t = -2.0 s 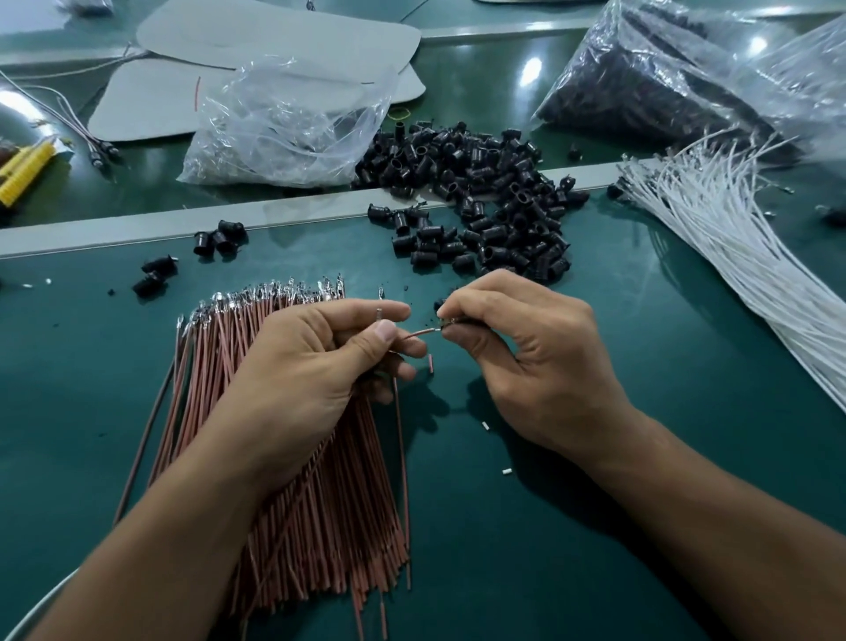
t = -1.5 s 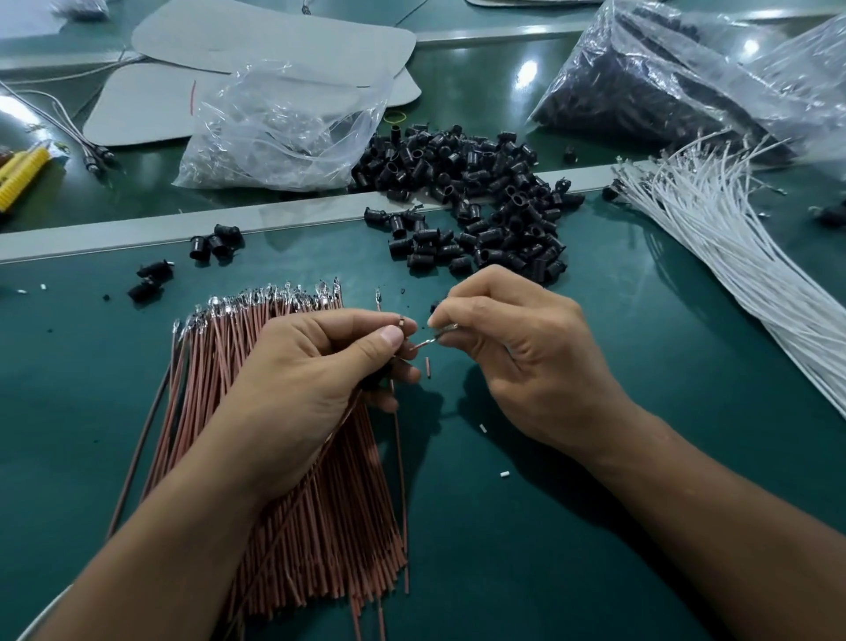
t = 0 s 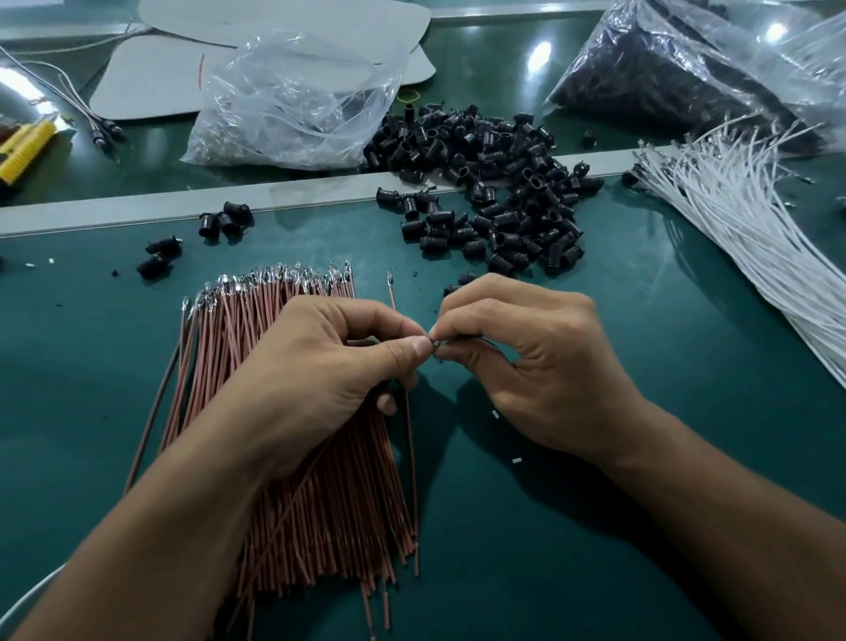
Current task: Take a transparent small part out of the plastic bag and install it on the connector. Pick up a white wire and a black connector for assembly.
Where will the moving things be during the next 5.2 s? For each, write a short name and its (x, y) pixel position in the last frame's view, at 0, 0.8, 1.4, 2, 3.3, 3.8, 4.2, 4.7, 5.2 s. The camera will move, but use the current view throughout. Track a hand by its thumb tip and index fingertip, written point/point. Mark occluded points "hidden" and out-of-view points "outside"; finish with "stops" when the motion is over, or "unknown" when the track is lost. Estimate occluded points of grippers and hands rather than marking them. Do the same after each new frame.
black connector: (381, 390) (379, 383) (405, 331) (432, 337) (460, 276) hidden hidden hidden hidden
white wire: (48, 582) (25, 604) (430, 317) hidden (196, 502) hidden hidden hidden hidden
brown wire: (315, 461) (318, 451) (316, 433) (270, 491) hidden hidden hidden hidden hidden
small transparent bulb: (440, 342) (440, 338) (467, 308) (450, 329) (480, 261) hidden hidden hidden hidden
left hand: (432, 353)/(438, 359) (423, 348)/(435, 352) (397, 350)/(410, 351) (426, 338)/(434, 366) (457, 299)/(469, 310) (422, 311)/(421, 312) (414, 341)/(410, 342) (469, 297)/(479, 281) (521, 211)/(529, 178)
right hand: (441, 334)/(441, 334) (437, 338)/(429, 330) (480, 299)/(469, 303) (458, 317)/(452, 317) (452, 294)/(442, 280) unknown

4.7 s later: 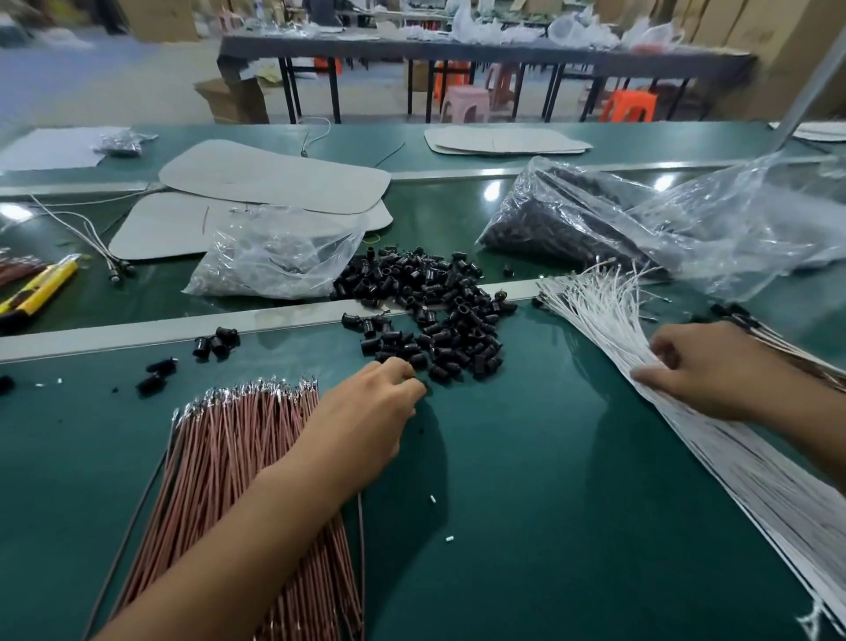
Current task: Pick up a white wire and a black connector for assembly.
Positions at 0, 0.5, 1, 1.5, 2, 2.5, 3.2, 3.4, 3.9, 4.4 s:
white wire: hidden (669, 348) (744, 153) (595, 368) (588, 432) (602, 395) (593, 410) (594, 412) (586, 417) (566, 405)
black connector: hidden hidden (443, 309) (439, 376) (432, 492) (389, 415) (401, 427) (397, 427) (424, 447) (440, 435)
left hand: (413, 399)/(422, 385) (453, 331)/(459, 305) (445, 313)/(462, 304) (391, 349)/(409, 353) (459, 500)/(461, 485) (393, 439)/(399, 401) (408, 449)/(404, 417) (405, 447)/(402, 416) (425, 468)/(424, 433) (399, 438)/(414, 382)
right hand: (628, 374)/(654, 369) (638, 340)/(650, 344) (772, 105)/(765, 114) (638, 339)/(628, 344) (478, 489)/(466, 468) (470, 376)/(460, 371) (447, 431)/(437, 428) (449, 432)/(439, 429) (445, 435)/(432, 409) (449, 429)/(439, 413)

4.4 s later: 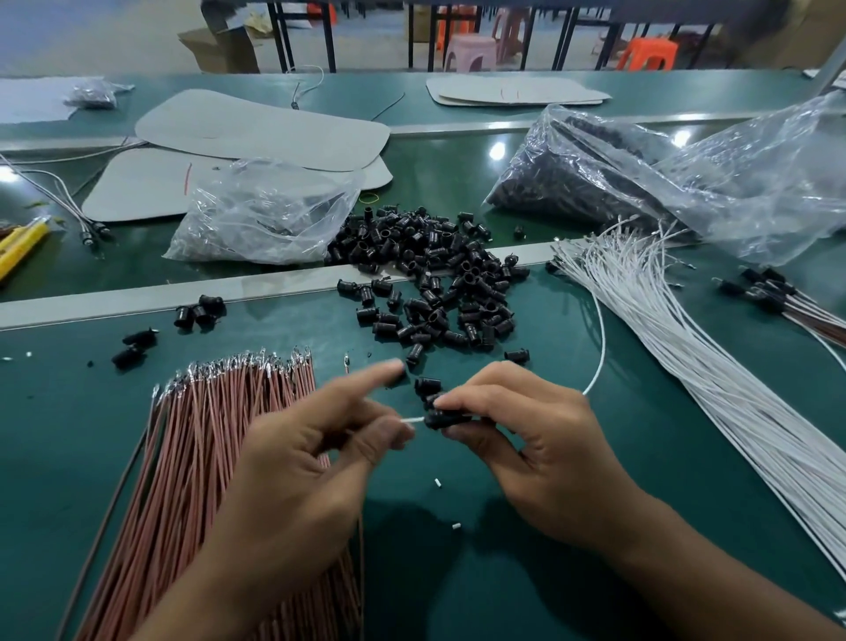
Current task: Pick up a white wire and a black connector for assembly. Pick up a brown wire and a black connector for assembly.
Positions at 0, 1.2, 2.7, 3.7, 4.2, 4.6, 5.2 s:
white wire: (591, 386) (111, 594) (163, 571) (187, 556) (317, 409) (278, 423) (208, 505)
black connector: (444, 418) (334, 366) (384, 414) (399, 423) (458, 374) (444, 392) (407, 417)
brown wire: hidden (353, 461) (574, 437) (460, 424) (372, 373) (367, 394) (211, 496)
left hand: (398, 423)/(414, 360) (343, 381)/(360, 360) (382, 433)/(405, 402) (397, 440)/(390, 427) (310, 373)/(306, 398) (326, 400)/(311, 354) (395, 442)/(402, 414)
right hand: (454, 412)/(443, 393) (360, 547)/(345, 564) (435, 416)/(432, 417) (418, 416)/(406, 380) (457, 376)/(447, 361) (448, 394)/(435, 364) (434, 406)/(416, 384)

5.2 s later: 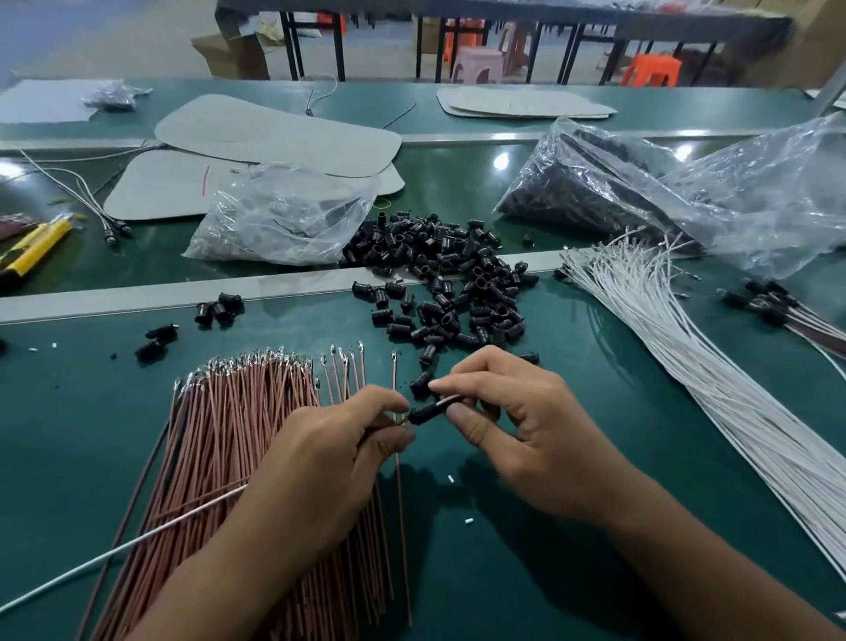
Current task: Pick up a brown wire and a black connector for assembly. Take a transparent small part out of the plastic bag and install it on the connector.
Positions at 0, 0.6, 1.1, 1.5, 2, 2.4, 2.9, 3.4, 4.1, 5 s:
white wire: (235, 492) (249, 488) (248, 485) (246, 488) (230, 494) (249, 488) (256, 487) (249, 494) (126, 539) (119, 539)
black connector: (424, 414) (421, 432) (408, 421) (401, 427) (385, 419) (399, 427) (403, 429) (392, 427) (392, 423) (356, 416)
brown wire: (238, 484) (262, 457) (264, 455) (251, 480) (238, 474) (257, 468) (258, 477) (260, 484) (255, 482) (239, 484)
left hand: (414, 437)/(419, 411) (412, 455)/(431, 394) (416, 435)/(422, 416) (421, 429)/(423, 420) (405, 420)/(407, 405) (423, 427)/(425, 413) (427, 435)/(430, 416) (425, 425)/(430, 422) (419, 431)/(417, 417) (399, 401)/(389, 412)
right hand: (450, 404)/(432, 383) (427, 441)/(431, 423) (436, 411)/(423, 404) (435, 421)/(421, 403) (456, 419)/(443, 392) (444, 415)/(437, 413) (430, 422)/(430, 392) (428, 426)/(424, 419) (299, 225)/(300, 244) (319, 189)/(304, 183)

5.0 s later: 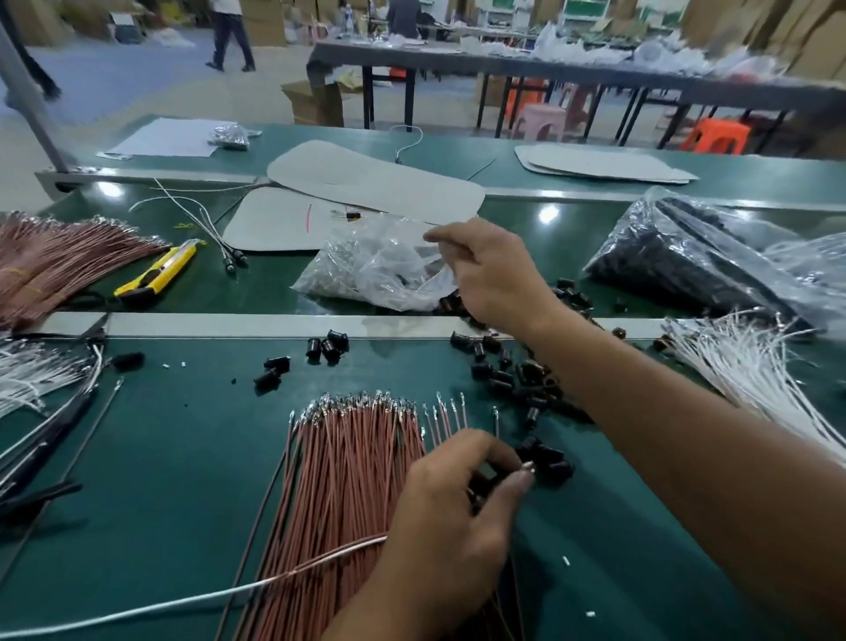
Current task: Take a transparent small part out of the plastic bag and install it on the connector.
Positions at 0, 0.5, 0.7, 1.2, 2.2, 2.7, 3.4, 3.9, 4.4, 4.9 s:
white wire: (264, 582) (350, 558) (369, 558) (359, 556) (380, 557) (380, 573) (370, 570) (363, 571) (359, 587) (353, 584)
black connector: (486, 484) (478, 493) (485, 497) (483, 507) (488, 492) (492, 499) (498, 509) (505, 510) (502, 516) (502, 517)
brown wire: (370, 539) (377, 545) (389, 546) (384, 541) (399, 542) (389, 564) (532, 488) (537, 497) (374, 575) (372, 573)
small transparent bulb: hidden (543, 462) (544, 472) (546, 478) (536, 450) (537, 443) (552, 481) (547, 497) stops
left hand: (532, 474)/(523, 485) (533, 481)/(544, 478) (538, 486)/(553, 473) (531, 489)/(547, 472) (538, 472)/(546, 477) (538, 470)/(546, 472) (555, 510)/(559, 496) (554, 518)/(557, 522) (560, 513)/(564, 523) (552, 512)/(557, 531)
right hand: (447, 246)/(430, 239) (551, 471)/(540, 455) (551, 478)/(535, 459) (554, 475)/(538, 458) (544, 471)/(534, 448) (542, 468)/(536, 472) (557, 475)/(543, 468) (553, 498)/(544, 492) stops

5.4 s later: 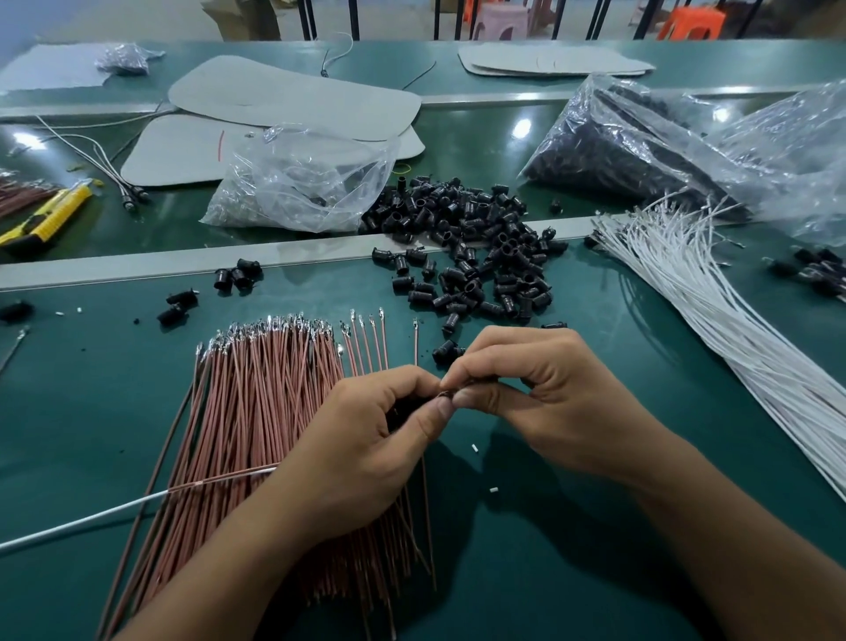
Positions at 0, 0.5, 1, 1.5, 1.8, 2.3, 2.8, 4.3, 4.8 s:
white wire: (245, 474) (254, 477) (249, 471) (251, 468) (220, 477) (226, 480) (228, 467) (270, 446) hidden
black connector: (400, 412) (404, 409) (401, 416) (412, 406) (420, 400) (433, 390) (450, 382) (447, 341) hidden
brown wire: (267, 467) (272, 468) (269, 465) (267, 461) (259, 459) (245, 456) (238, 461) hidden hidden
small transparent bulb: (449, 393) (461, 391) (459, 395) (458, 397) (460, 386) (460, 381) hidden (463, 323) hidden
left hand: (455, 408)/(456, 423) (457, 409)/(461, 417) (451, 410)/(458, 425) (450, 404)/(461, 415) (446, 417)/(453, 388) (447, 418)/(443, 402) (438, 390)/(458, 407) (444, 362)/(451, 344) (407, 375)/(404, 377)
right hand: (451, 391)/(442, 384) (456, 394)/(451, 382) (455, 398)/(450, 382) (452, 396)/(445, 376) (457, 378)/(454, 370) (455, 373)/(449, 369) (461, 376)/(445, 345) (450, 351)/(434, 310) unknown

